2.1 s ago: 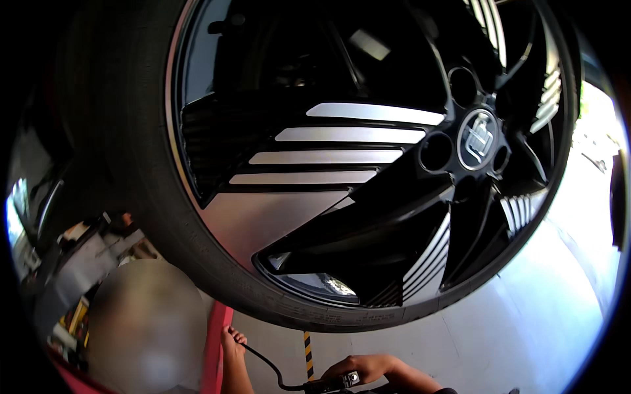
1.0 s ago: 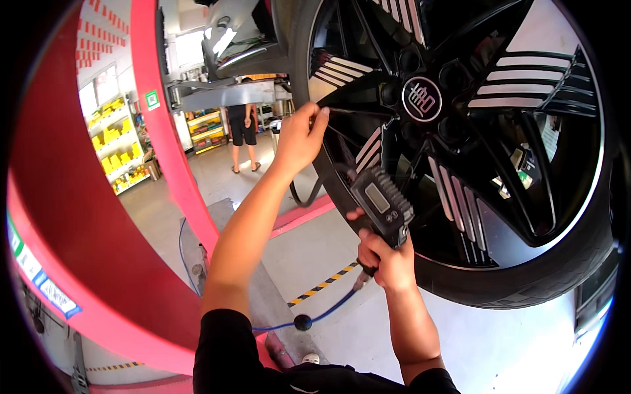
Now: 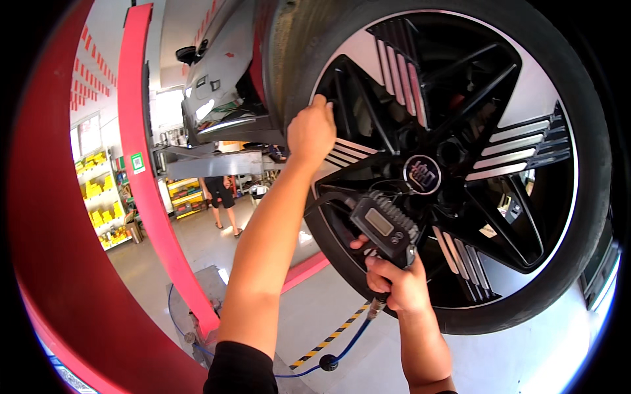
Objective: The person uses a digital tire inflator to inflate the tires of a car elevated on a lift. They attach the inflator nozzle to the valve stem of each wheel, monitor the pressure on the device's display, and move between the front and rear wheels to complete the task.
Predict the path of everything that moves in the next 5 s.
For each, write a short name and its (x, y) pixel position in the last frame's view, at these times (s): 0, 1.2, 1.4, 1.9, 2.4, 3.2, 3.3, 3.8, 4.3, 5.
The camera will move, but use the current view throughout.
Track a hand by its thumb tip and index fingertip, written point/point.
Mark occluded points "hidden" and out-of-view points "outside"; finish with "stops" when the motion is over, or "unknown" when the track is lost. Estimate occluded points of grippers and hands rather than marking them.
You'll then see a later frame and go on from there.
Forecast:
black digital tire inflator with hose: (385, 226) (360, 237) (359, 235) (383, 224) (384, 221) (388, 222) (388, 224) (393, 226) (399, 233) (420, 228)
left hand: (329, 105)/(320, 110) (318, 94)/(310, 95) (318, 93)/(306, 100) (329, 100)/(318, 106) (331, 100)/(319, 109) (332, 101)/(321, 107) (335, 98)/(322, 103) (335, 100)/(323, 105) (311, 104)/(306, 117) (306, 128)/(313, 145)
right hand: (371, 262)/(363, 239) (367, 275)/(361, 251) (365, 275)/(359, 244) (372, 259)/(367, 236) (371, 257)/(367, 233) (373, 258)/(369, 234) (372, 259)/(369, 235) (377, 263)/(375, 240) (384, 271)/(380, 248) (403, 269)/(400, 240)

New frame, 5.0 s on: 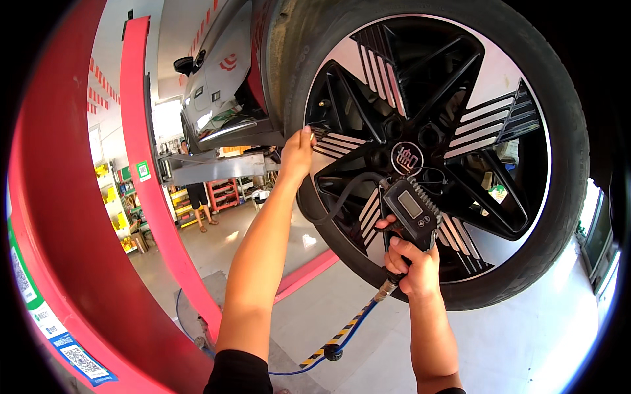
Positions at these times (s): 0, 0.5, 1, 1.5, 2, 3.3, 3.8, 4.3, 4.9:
black digital tire inflator with hose: (411, 209) (402, 205) (392, 201) (377, 198) (374, 206) (370, 210) stops
left hand: (304, 127)/(311, 142) (318, 108)/(311, 111) stops
right hand: (397, 243)/(392, 218) (388, 237)/(382, 215) (381, 234)/(373, 212) (373, 234)/(361, 212) (370, 242)/(360, 220) (365, 245)/(356, 229) (367, 244)/(351, 220) (368, 247)/(359, 229) (368, 245)/(352, 222)

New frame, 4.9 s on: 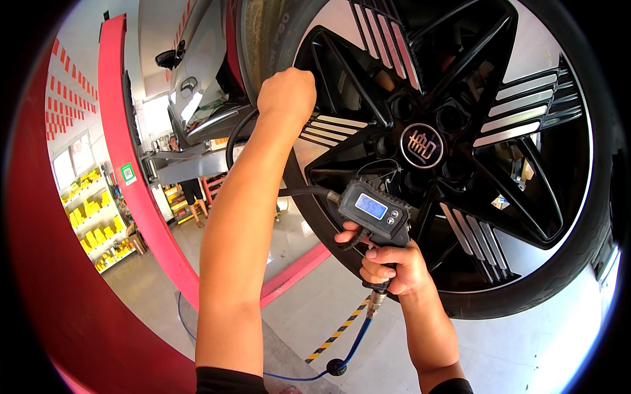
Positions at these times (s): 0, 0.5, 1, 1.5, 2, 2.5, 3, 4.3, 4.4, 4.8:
black digital tire inflator with hose: (376, 211) (374, 211) (384, 214) (384, 229) (385, 237) (387, 236) (397, 243) (397, 253) (394, 257) (413, 282)
left hand: (296, 89)/(298, 91) (297, 90)/(299, 90) (298, 97)/(285, 104) (315, 82)/(302, 93) (302, 86)/(298, 89) (302, 83)/(304, 83) (307, 97)/(294, 90) (306, 86)/(295, 85) (306, 78)/(293, 83) (316, 82)/(310, 87)
right hand: (374, 256)/(353, 227) (372, 257)/(350, 228) (380, 260)/(358, 231) (385, 276)/(364, 246) (386, 281)/(368, 251) (385, 279)/(368, 250) (394, 287)/(377, 256) (394, 297)/(375, 265) (395, 300)/(375, 268) (410, 318)/(392, 303)

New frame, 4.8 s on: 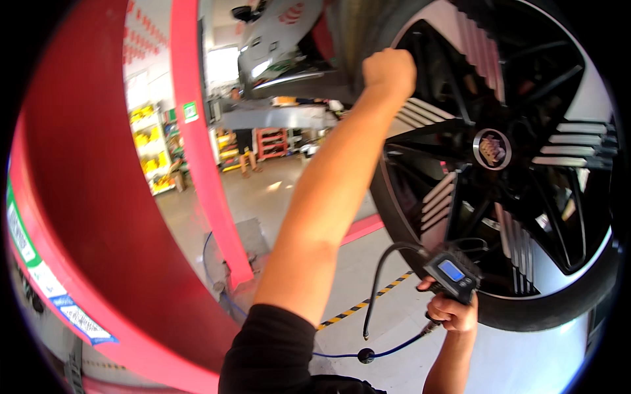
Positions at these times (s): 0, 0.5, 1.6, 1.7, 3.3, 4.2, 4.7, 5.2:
black digital tire inflator with hose: (454, 273) (465, 329) (508, 380) (517, 383) (560, 255) (574, 230) (560, 195) (545, 182)
left hand: (409, 65)/(401, 68) (407, 96)/(402, 88) (474, 349)/(472, 347) (486, 346)/(485, 344) (548, 305)/(549, 305) (552, 215)/(554, 220) (550, 159)/(551, 155) (551, 161)/(552, 158)
right hand: (441, 307)/(429, 288) (447, 350)/(442, 329) (532, 387)/(534, 377) (541, 383)/(542, 373) (570, 261)/(566, 258) (575, 236)/(572, 231) (558, 206)/(555, 201) (543, 189)/(541, 188)

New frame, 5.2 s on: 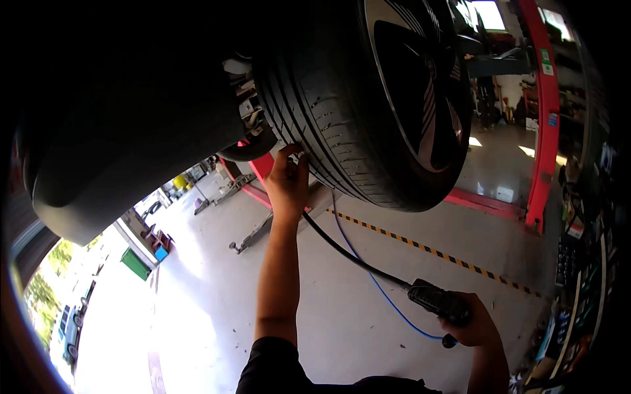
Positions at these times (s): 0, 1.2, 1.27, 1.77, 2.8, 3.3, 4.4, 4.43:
black digital tire inflator with hose: (439, 301) (485, 180) (488, 184) (484, 187) (409, 198) (413, 181) (414, 191) (415, 192)
left hand: (301, 160)/(297, 153) (407, 98)/(399, 94) (412, 101)/(403, 99) (431, 187)/(419, 183) (261, 164)/(251, 170) (269, 156)/(255, 153) (275, 167)/(262, 170) (273, 166)/(260, 168)
right hand: (441, 320)/(439, 309) (485, 211)/(463, 202) (489, 214)/(465, 206) (492, 204)/(474, 199) (446, 208)/(431, 208) (447, 199)/(433, 197) (448, 211)/(435, 207) (447, 212)/(435, 208)

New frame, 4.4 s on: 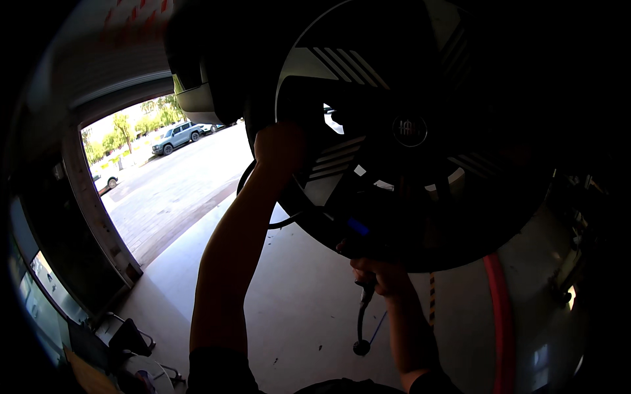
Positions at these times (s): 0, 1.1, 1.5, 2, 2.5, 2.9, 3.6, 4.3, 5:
black digital tire inflator with hose: (361, 230) (363, 235) (376, 248) (383, 249) (355, 225) (362, 223) (363, 220) (358, 224) (352, 224)
left hand: (294, 141)/(287, 137) (294, 138)/(288, 133) (223, 226)/(232, 224) (243, 201)/(263, 205) (284, 144)/(278, 140) (279, 142)/(282, 134) (294, 138)/(291, 140) stops
right hand: (355, 263)/(346, 247) (355, 267)/(346, 251) (364, 281)/(353, 262) (367, 285)/(358, 265) (342, 266)/(331, 246) (349, 264)/(339, 243) (357, 257)/(339, 243) (354, 266)/(345, 246) (349, 266)/(339, 246)

